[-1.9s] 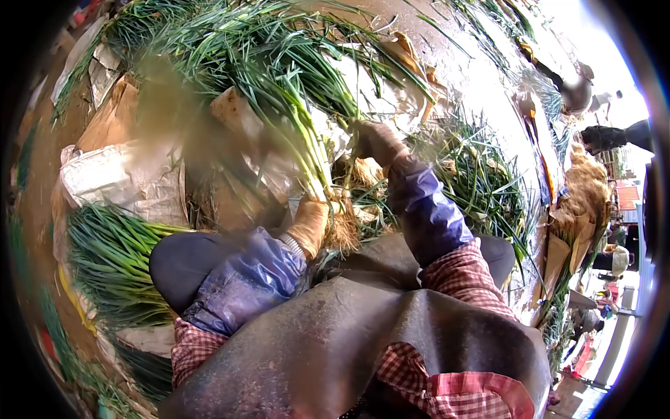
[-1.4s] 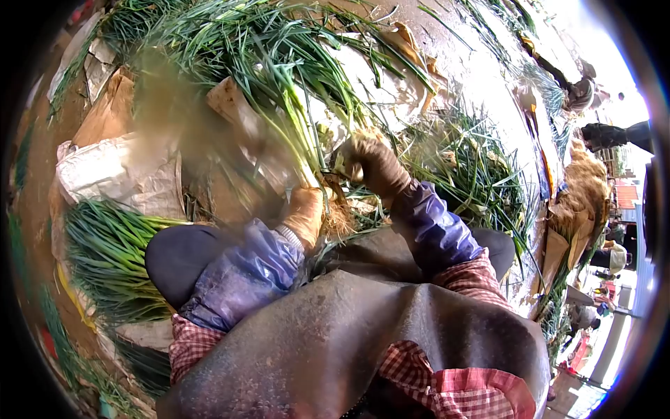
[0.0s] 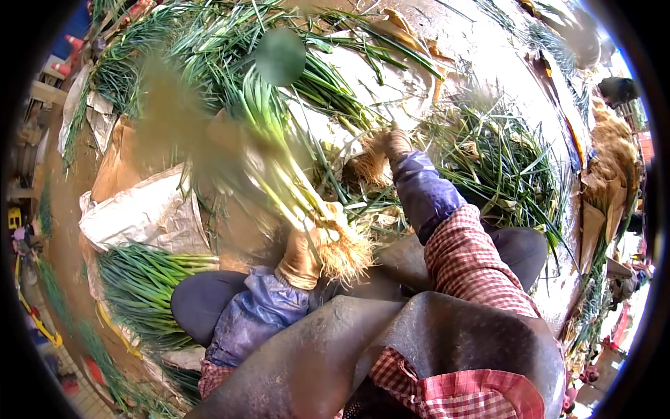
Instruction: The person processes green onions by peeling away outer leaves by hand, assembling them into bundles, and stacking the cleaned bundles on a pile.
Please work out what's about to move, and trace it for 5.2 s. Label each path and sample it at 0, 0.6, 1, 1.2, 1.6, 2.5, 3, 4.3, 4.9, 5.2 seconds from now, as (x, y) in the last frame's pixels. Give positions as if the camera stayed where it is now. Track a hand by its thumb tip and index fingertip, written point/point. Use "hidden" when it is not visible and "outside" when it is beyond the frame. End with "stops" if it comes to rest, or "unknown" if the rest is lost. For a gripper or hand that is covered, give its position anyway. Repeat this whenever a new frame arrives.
bunch of green onions: (285, 178) (292, 178) (291, 179) (292, 181) (298, 176) (300, 175) (299, 164) (303, 173) (308, 174) (299, 180)
left hand: (314, 215)/(333, 206) (335, 228)/(340, 205) (327, 216)/(341, 203) (333, 224)/(337, 204) (338, 224)/(340, 207) (336, 223)/(343, 211) (334, 227)/(343, 218) (328, 220)/(328, 219) (327, 219)/(328, 218) (322, 220)/(324, 212)
right hand: (375, 132)/(385, 126) (384, 128)/(389, 130) (378, 196)/(380, 194) (387, 238)/(360, 218) (370, 197)/(375, 195) (362, 216)/(357, 219) (328, 189)/(324, 183) (350, 202)/(350, 202) (375, 261)/(378, 257) (396, 246)/(385, 234)

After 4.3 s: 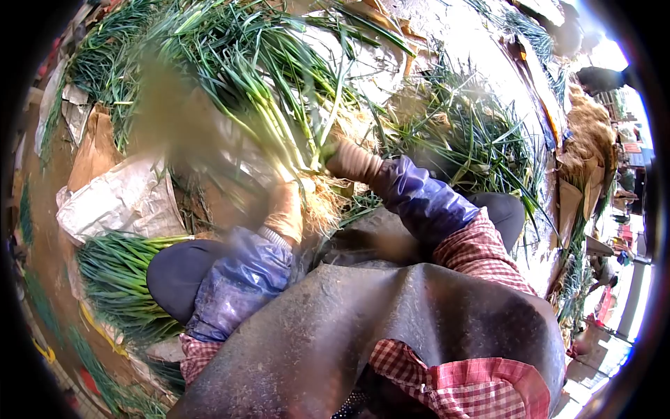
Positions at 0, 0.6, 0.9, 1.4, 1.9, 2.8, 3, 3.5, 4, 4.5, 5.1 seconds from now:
bunch of green onions: (277, 136) (282, 137) (274, 143) (294, 146) (270, 147) (282, 132) (288, 128) (286, 133) (271, 132) (275, 130) (261, 131)
left hand: (303, 181)/(303, 181) (302, 181)/(303, 180) (297, 181)/(299, 174) (308, 189)/(319, 181) (299, 204)/(321, 197) (312, 183)/(319, 170) (314, 186)/(322, 169) (315, 187)/(318, 165) (303, 179)/(307, 164) (312, 183)/(316, 162) (290, 173)/(303, 163)
right hand: (325, 164)/(324, 164) (352, 224)/(355, 221) (373, 209)/(361, 198) (346, 159)/(344, 162) (316, 146)/(322, 147) (325, 165)/(319, 161) (325, 148)/(321, 152) (346, 114)/(343, 122) (377, 210)/(366, 204) (338, 156)/(328, 149) (362, 235)/(352, 230)

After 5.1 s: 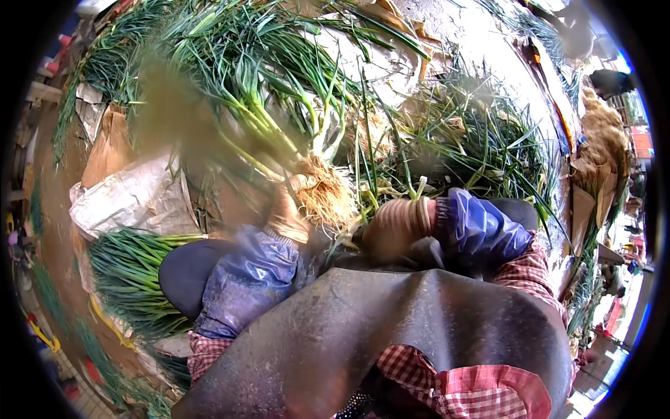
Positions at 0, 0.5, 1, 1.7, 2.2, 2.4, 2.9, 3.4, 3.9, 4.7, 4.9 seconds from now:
bunch of green onions: (274, 134) (292, 137) (267, 135) (263, 133) (277, 125) (281, 120) (268, 126) (297, 136) (294, 135) (293, 137) (278, 124)
single green onion: hidden hidden (327, 78) (329, 49) hidden hidden hidden hidden hidden hidden hidden
single green onion: hidden hidden hidden hidden hidden (338, 74) (507, 32) (338, 102) hidden hidden hidden
left hand: (303, 176)/(316, 166) (322, 190)/(331, 176) (275, 174)/(303, 159) (300, 185)/(314, 167) (305, 182)/(319, 165) (309, 182)/(323, 165) (305, 173)/(312, 149) (327, 194)/(336, 172) (323, 191)/(328, 170) (303, 183)/(313, 174) (290, 172)/(308, 172)
right hand: (374, 239)/(364, 234) (334, 177)/(329, 170) (345, 122)/(343, 106) (380, 79)/(385, 79) (338, 136)/(331, 155) (308, 138)/(294, 140) (507, 86)/(482, 77) (335, 148)/(324, 144) (364, 107)/(354, 110) (334, 212)/(339, 212) (359, 252)/(368, 250)

